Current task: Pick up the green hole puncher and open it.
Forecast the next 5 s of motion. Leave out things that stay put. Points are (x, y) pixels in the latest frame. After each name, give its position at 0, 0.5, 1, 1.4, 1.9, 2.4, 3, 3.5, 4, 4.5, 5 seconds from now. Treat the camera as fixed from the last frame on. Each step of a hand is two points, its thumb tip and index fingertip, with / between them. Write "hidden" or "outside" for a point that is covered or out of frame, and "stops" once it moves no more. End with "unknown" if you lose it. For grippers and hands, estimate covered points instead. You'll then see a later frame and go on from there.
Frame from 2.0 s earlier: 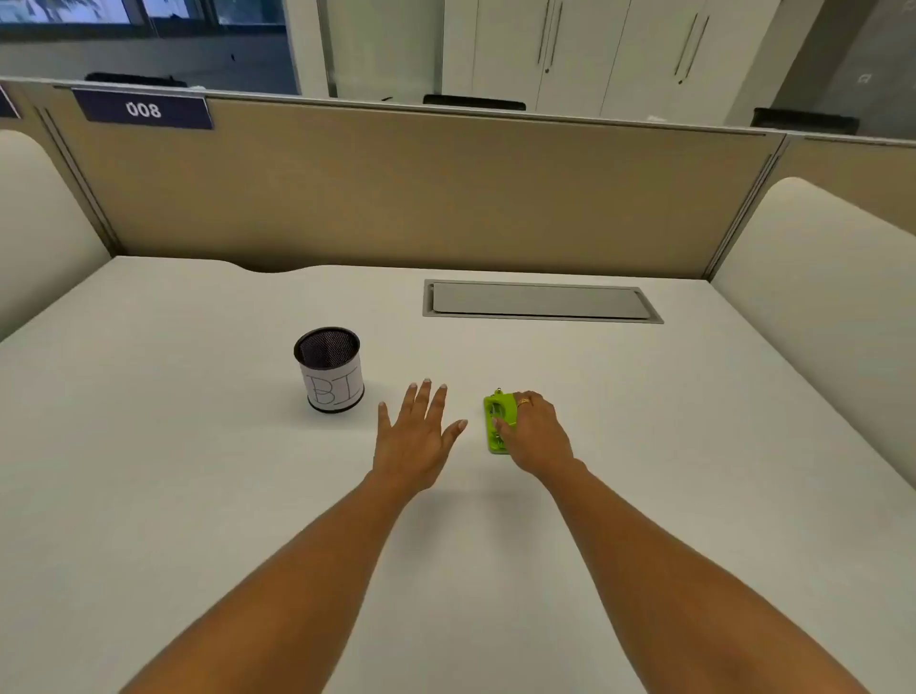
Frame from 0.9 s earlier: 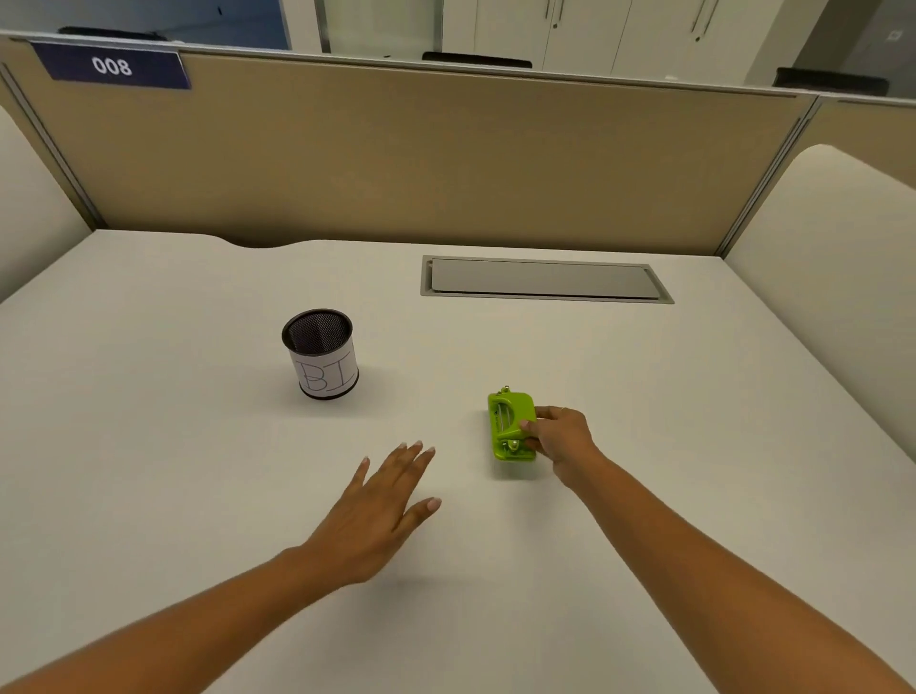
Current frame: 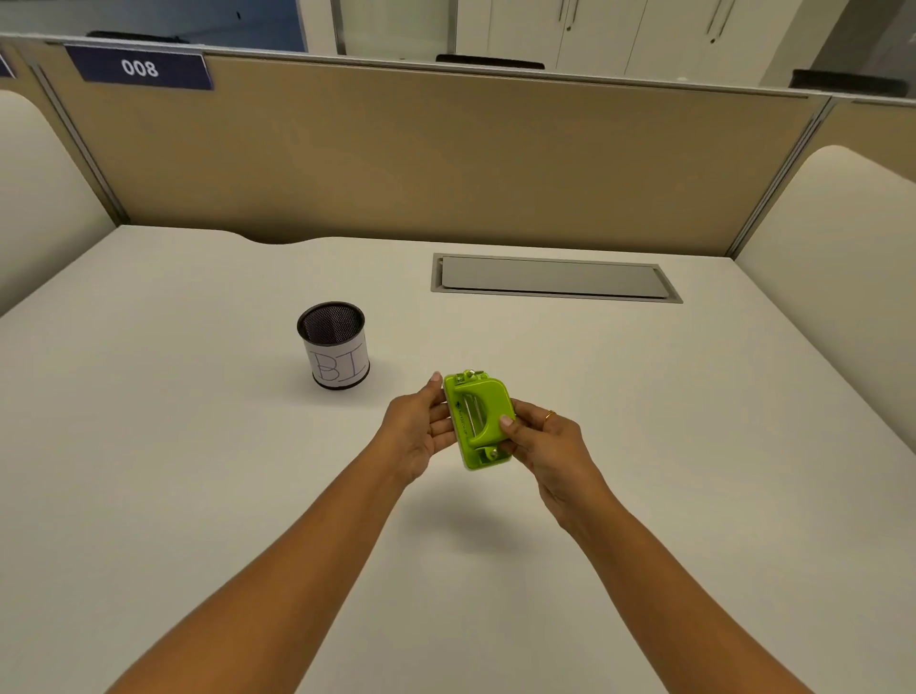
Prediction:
green hole puncher: (478, 419) (470, 424) (464, 424) (454, 427) (449, 437) (447, 443) (444, 430) (434, 430) stops
left hand: (439, 377)/(464, 394) (432, 383)/(449, 397) (426, 386)/(449, 400) (411, 382)/(453, 390) (425, 387)/(447, 398) (421, 399)/(439, 408) (394, 392)/(450, 390) (398, 408)/(438, 401) (399, 409)/(441, 396) (403, 414)/(444, 400) (398, 411)/(435, 397)
right hand: (499, 423)/(493, 403) (489, 427)/(483, 406) (487, 428)/(481, 408) (477, 431)/(468, 409) (476, 424)/(461, 406) (475, 426)/(456, 410) (470, 427)/(458, 409) (455, 426)/(445, 413) stops

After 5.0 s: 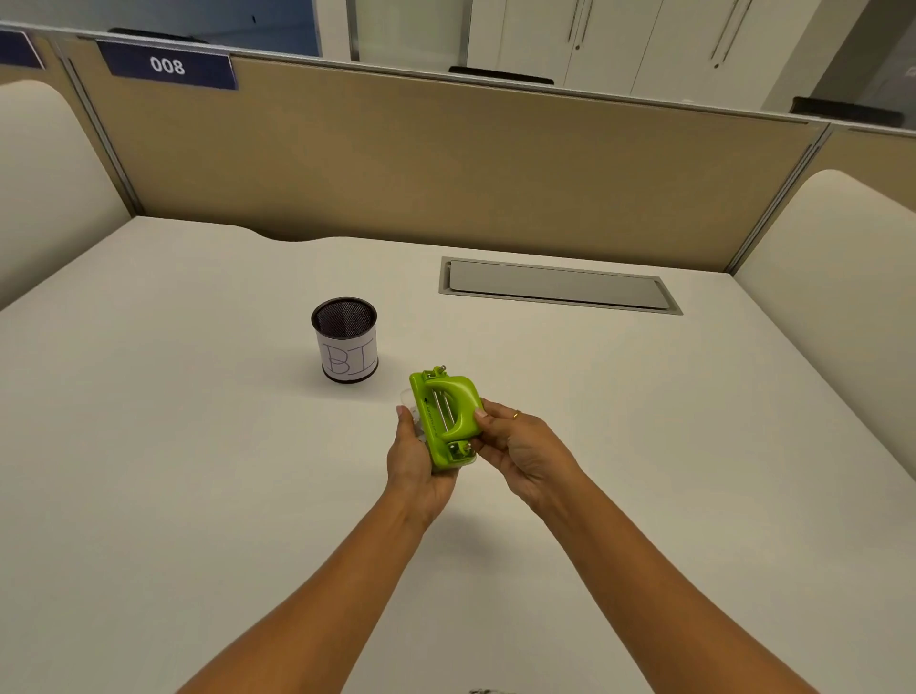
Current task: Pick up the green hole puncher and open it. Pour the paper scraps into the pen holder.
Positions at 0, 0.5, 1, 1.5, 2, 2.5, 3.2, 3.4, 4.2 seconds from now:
green hole puncher: (445, 418) (449, 420) (447, 422) (457, 411) (500, 392) (511, 411) (535, 405) (528, 417) (520, 445)
right hand: (469, 413)/(458, 404) (472, 416)/(458, 406) (472, 416)/(459, 407) (483, 413)/(470, 404) (512, 414)/(490, 409) (523, 432)/(516, 422) (535, 424)/(534, 413) (545, 428)/(528, 419) (542, 437)/(533, 435)

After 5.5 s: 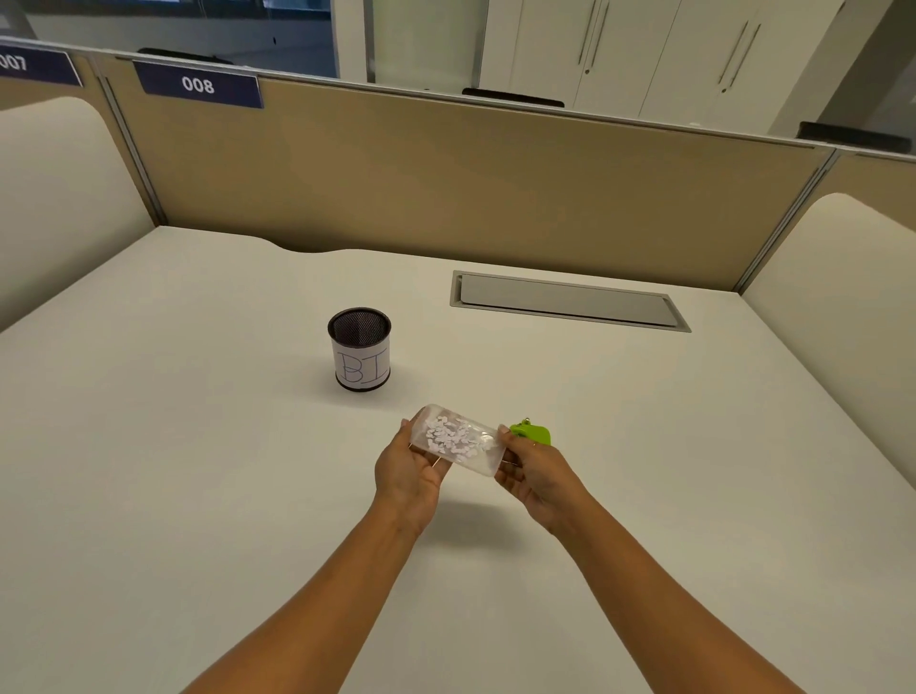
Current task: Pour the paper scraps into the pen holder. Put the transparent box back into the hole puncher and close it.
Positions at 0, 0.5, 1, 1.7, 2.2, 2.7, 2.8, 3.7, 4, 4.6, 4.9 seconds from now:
transparent plastic tray: (458, 439) (441, 411) (394, 325) (363, 324) (361, 327) (360, 331) (357, 329) (372, 300) (384, 304) (394, 319) (408, 383)
white paper scraps: (452, 435) (438, 410) (393, 325) (356, 330) hidden hidden hidden hidden hidden hidden hidden
left hand: (413, 421)/(437, 414) (387, 402)/(400, 399) (366, 351)/(329, 330) (381, 342)/(334, 314) (382, 342)/(346, 318) (382, 341)/(346, 319) (382, 341)/(347, 319) (382, 344)/(347, 319) (382, 343)/(349, 319) (346, 329)/(367, 330) (369, 367)/(425, 366)
right hand: (494, 428)/(492, 435) (471, 398)/(456, 412) (421, 308)/(414, 322) (374, 297)/(379, 312) (365, 312)/(365, 322) (360, 319)/(361, 322) (365, 315)/(364, 319) (395, 280)/(394, 285) (410, 313)/(404, 314) (412, 342)/(405, 336) (422, 404)/(422, 400)

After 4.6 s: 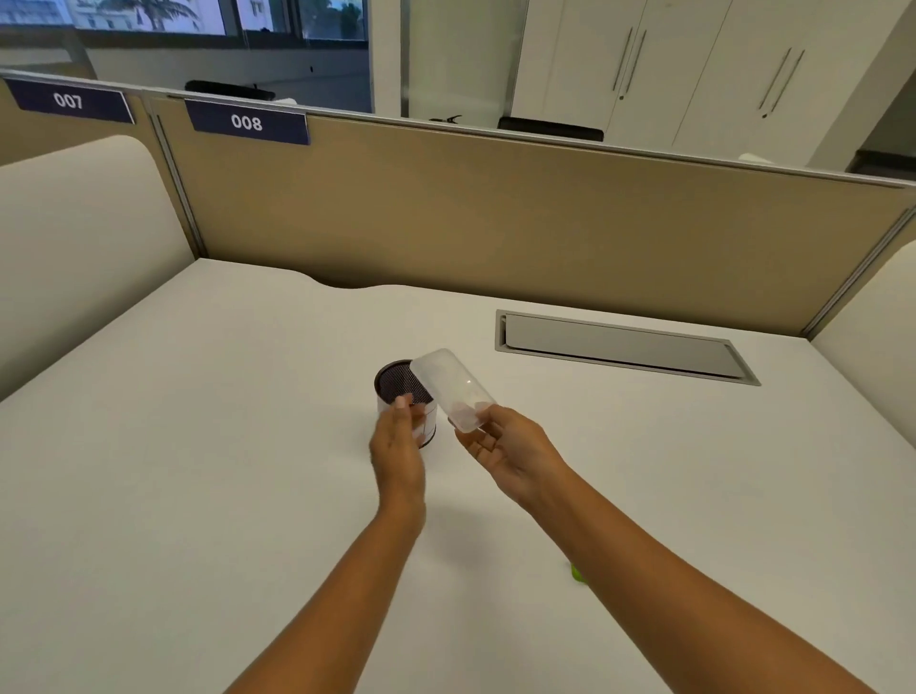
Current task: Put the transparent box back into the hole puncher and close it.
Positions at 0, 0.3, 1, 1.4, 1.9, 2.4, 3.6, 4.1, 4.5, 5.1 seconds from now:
green hole puncher: (577, 571) (577, 571) (577, 571) (598, 545) (575, 528) (531, 518) (516, 522) (511, 522) (505, 525) (519, 533)
transparent plastic tray: (454, 388) (468, 462) (476, 526) (475, 535) (480, 536) (495, 538) hidden hidden hidden hidden
left hand: (400, 398)/(422, 396) (425, 441)/(484, 437) (435, 492)/(483, 490) (443, 500)/(493, 502) (455, 499)/(494, 495) (473, 488)/(525, 486) (479, 488)/(529, 481) (473, 486)/(527, 487) (470, 480)/(520, 488) (495, 486)/(552, 501)
right hand: (473, 414)/(466, 408) (485, 489)/(486, 486) (611, 517)/(607, 507) (593, 537)/(607, 530) (594, 530)/(585, 513) (561, 501)/(542, 478) (542, 511)/(524, 491) (533, 512)/(518, 494) (528, 518)/(510, 504) (546, 478)/(529, 488)

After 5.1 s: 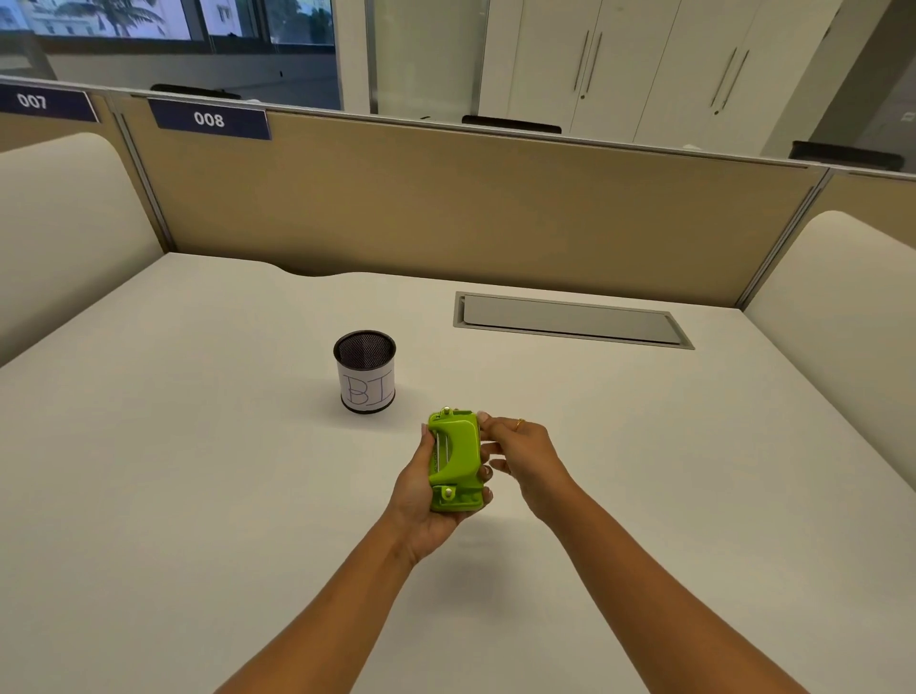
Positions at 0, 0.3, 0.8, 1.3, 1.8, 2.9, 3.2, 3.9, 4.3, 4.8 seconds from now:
green hole puncher: (455, 459) (459, 462) (460, 465) (433, 455) (433, 462) (440, 460) (444, 462) (464, 485) (469, 486) (473, 483)
left hand: (434, 422)/(484, 433) (437, 424)/(487, 439) (439, 427)/(486, 440) (409, 425)/(440, 429) (412, 431)/(442, 428) (426, 450)/(434, 424) (439, 459)/(434, 436) (456, 477)/(456, 454) (462, 478)/(462, 456) (452, 472)/(467, 449)
right hand: (477, 412)/(466, 425) (473, 414)/(469, 425) (475, 418)/(469, 421) (453, 462)/(448, 474) (449, 474)/(449, 487) (462, 482)/(457, 481) (467, 485)/(462, 484) (474, 437)/(464, 444) (475, 438)/(467, 451) (479, 440)/(468, 442)

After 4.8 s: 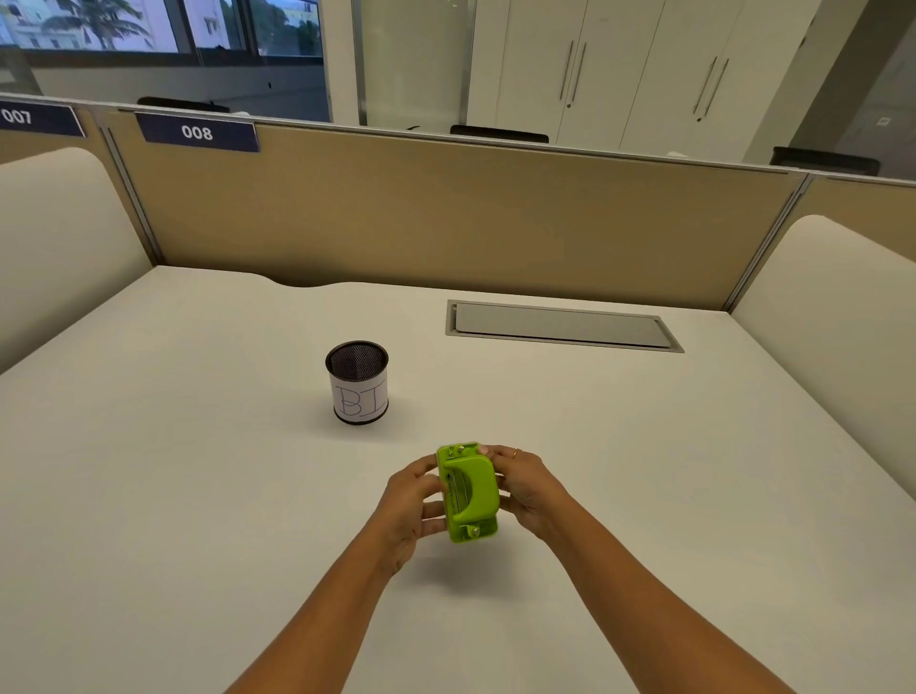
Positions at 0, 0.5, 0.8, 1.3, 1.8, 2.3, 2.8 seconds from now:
green hole puncher: (468, 492) (460, 503) (460, 501) (455, 504) (484, 485) (528, 480) (535, 489)
left hand: (446, 482)/(461, 458) (431, 457)/(442, 468) (426, 458)/(435, 466) (422, 466)/(432, 470) (436, 455)/(447, 466) (448, 480)/(436, 454) (444, 485)/(432, 457)
right hand: (473, 448)/(463, 451) (463, 459)/(453, 462) (467, 453)/(462, 458) (463, 486)/(461, 479) (492, 467)/(494, 462) (534, 464)/(539, 461) (542, 472)/(548, 468)

